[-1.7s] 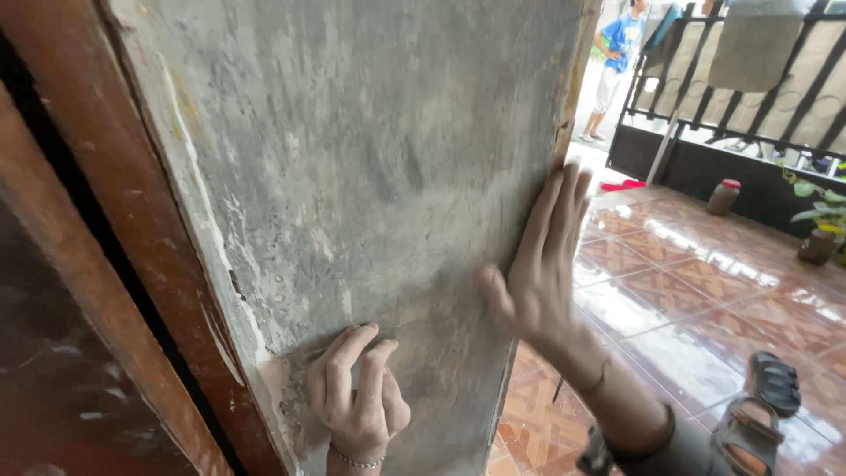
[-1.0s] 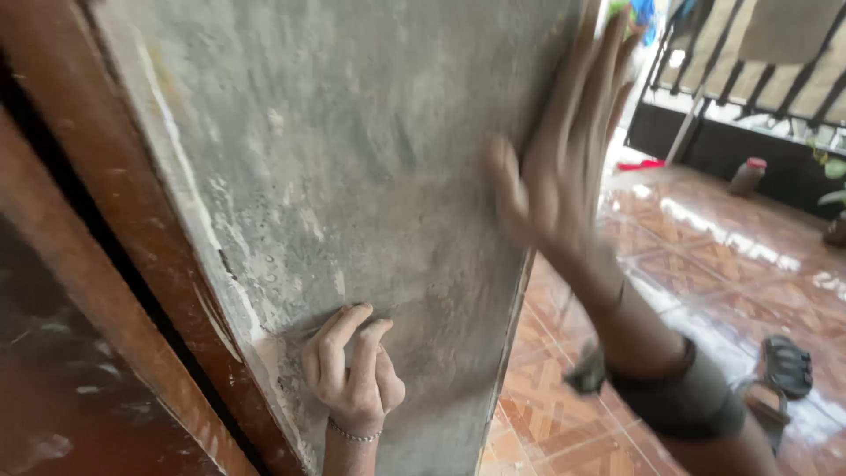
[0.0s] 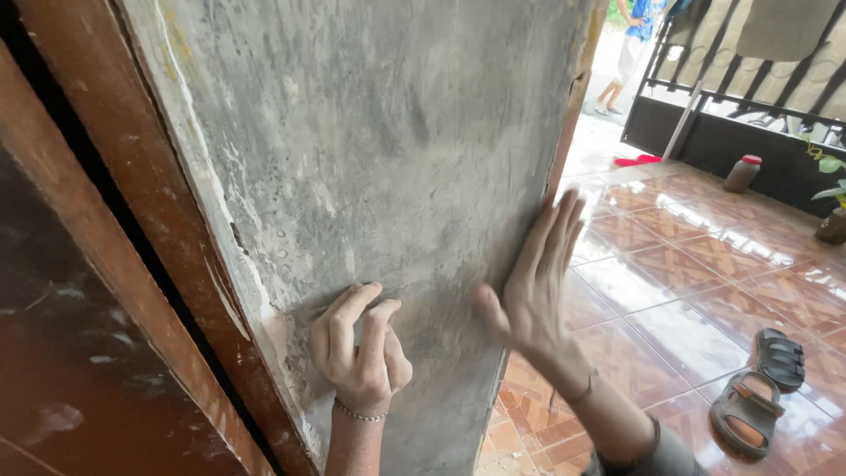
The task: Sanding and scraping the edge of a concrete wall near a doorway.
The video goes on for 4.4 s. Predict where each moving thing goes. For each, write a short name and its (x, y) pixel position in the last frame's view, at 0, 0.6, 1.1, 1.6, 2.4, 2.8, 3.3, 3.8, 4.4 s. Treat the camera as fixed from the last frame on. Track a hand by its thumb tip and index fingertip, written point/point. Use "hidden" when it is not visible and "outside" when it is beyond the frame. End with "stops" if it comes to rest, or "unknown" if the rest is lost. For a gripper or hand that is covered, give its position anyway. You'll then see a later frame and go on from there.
folded brown sandpaper: hidden hidden hidden hidden hidden (572, 283) (625, 269) (593, 281) (607, 285)
left hand: (380, 318)/(393, 300) (398, 312)/(405, 294) (388, 298)/(396, 285) (385, 302)/(396, 284) (379, 304)/(396, 281) (404, 288)/(422, 267) (560, 259)/(547, 226) (575, 256)/(554, 221) (631, 267)/(606, 262)
right hand: (483, 267)/(563, 188) (504, 199)/(582, 121) (496, 104)/outside (507, 182)/(588, 97) (519, 131)/(621, 41) (572, 291)/(589, 254) (637, 269)/(628, 249) (604, 275)/(593, 263) (589, 271)/(576, 284)

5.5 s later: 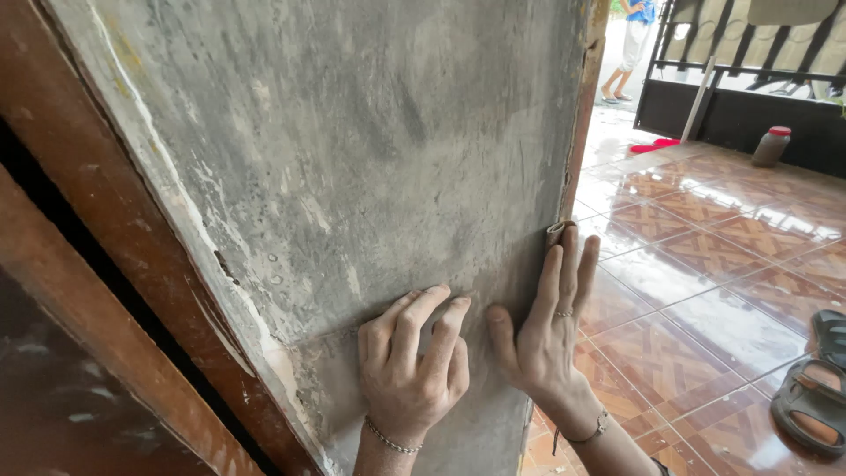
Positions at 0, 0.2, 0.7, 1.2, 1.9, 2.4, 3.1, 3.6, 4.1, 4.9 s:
folded brown sandpaper: (559, 235) (557, 237) hidden hidden hidden (522, 272) (552, 236) hidden hidden (561, 220)
left hand: (448, 321)/(462, 300) (445, 318)/(459, 301) (441, 326)/(451, 311) (436, 332)/(451, 312) (432, 331)/(448, 315) (428, 333)/(443, 312) (431, 334)/(446, 312) (432, 333)/(446, 313) (434, 341)/(446, 323) (436, 334)/(449, 316)
right hand: (500, 302)/(558, 251) (483, 306)/(559, 239) (469, 296)/(551, 203) (485, 235)/(576, 137) (513, 286)/(573, 216) (531, 281)/(543, 244) (540, 273)/(557, 232) (516, 245)/(559, 180) (515, 261)/(562, 187) (526, 283)/(562, 215)

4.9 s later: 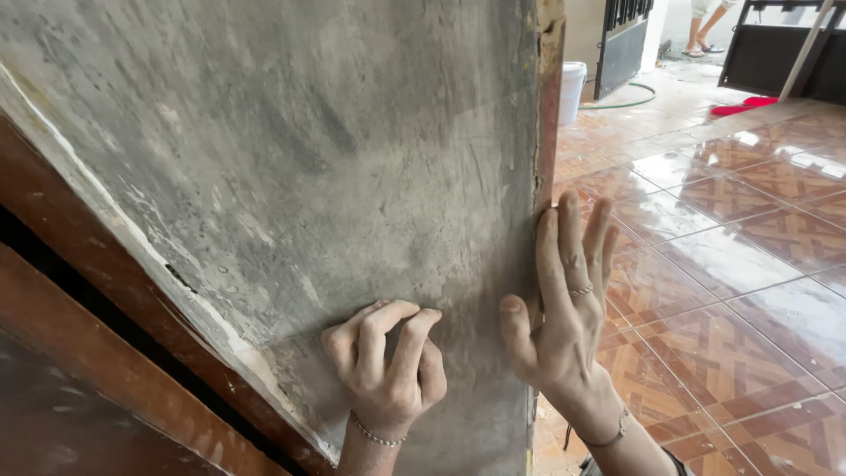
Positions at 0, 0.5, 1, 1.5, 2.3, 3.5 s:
folded brown sandpaper: (551, 212) hidden hidden hidden hidden (533, 229)
left hand: (417, 332)/(433, 313) (426, 343)/(435, 319) (421, 340)/(433, 317) (407, 333)/(418, 320) (420, 338)/(423, 320) (405, 346)/(411, 324)
right hand: (510, 283)/(554, 206) (452, 221)/(565, 96) (410, 71)/outside (454, 138)/outside (497, 211)/(598, 99) (463, 311)/(536, 244)

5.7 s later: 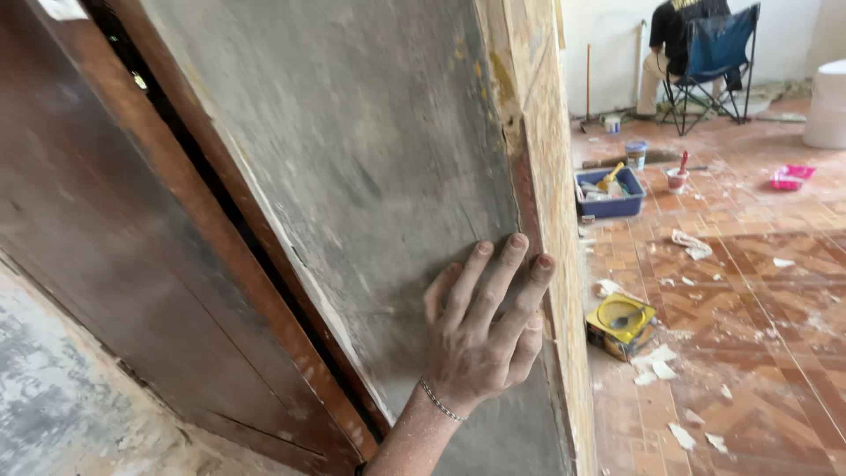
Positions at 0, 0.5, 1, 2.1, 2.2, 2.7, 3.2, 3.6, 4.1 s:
metal scraper with wooden handle: hidden hidden hidden (565, 310) (561, 307) (534, 288) (548, 333) (540, 286) (542, 263)
left hand: (537, 314)/(547, 261) (533, 318)/(544, 271) (501, 327)/(500, 314) (498, 289)/(493, 264) (493, 283)/(487, 258) (469, 270)/(470, 241) (506, 343)/(481, 281) (492, 283)/(484, 238) (456, 296)/(446, 236)

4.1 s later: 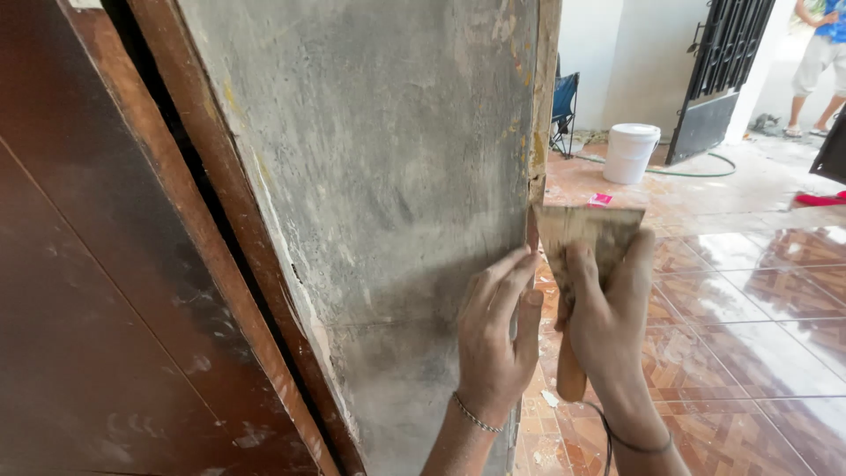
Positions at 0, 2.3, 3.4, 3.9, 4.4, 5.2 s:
metal scraper with wooden handle: (586, 262) hidden (592, 218) (582, 205) (581, 210) (576, 203)
left hand: (541, 288)/(538, 247) (521, 71)/(524, 86) (550, 192)/(549, 174) (539, 189)/(537, 160) (543, 206)/(541, 169) (536, 193)/(532, 156)

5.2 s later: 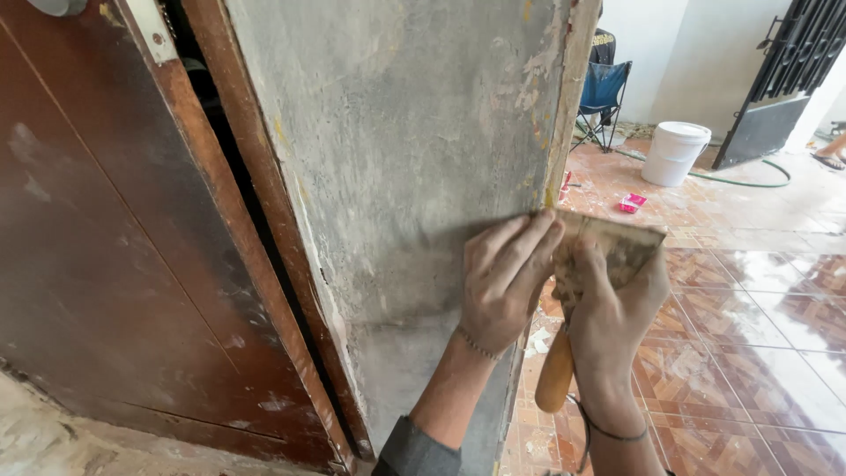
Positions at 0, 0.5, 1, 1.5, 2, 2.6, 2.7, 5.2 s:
metal scraper with wooden handle: (595, 268) (597, 274) (596, 274) (591, 269) (608, 257) (611, 200) (605, 228) hidden
left hand: (556, 250)/(557, 217) (555, 268)/(554, 228) (557, 270)/(556, 229) (540, 246)/(538, 208) (541, 255)/(537, 224) (534, 252)/(532, 221) (532, 253)/(532, 220) unknown
right hand: (587, 237)/(600, 232) (588, 241)/(603, 233) (587, 240)/(603, 234) (583, 241)/(599, 236) (597, 226)/(620, 219) (599, 169)/(626, 161) (592, 189)/(619, 179) unknown

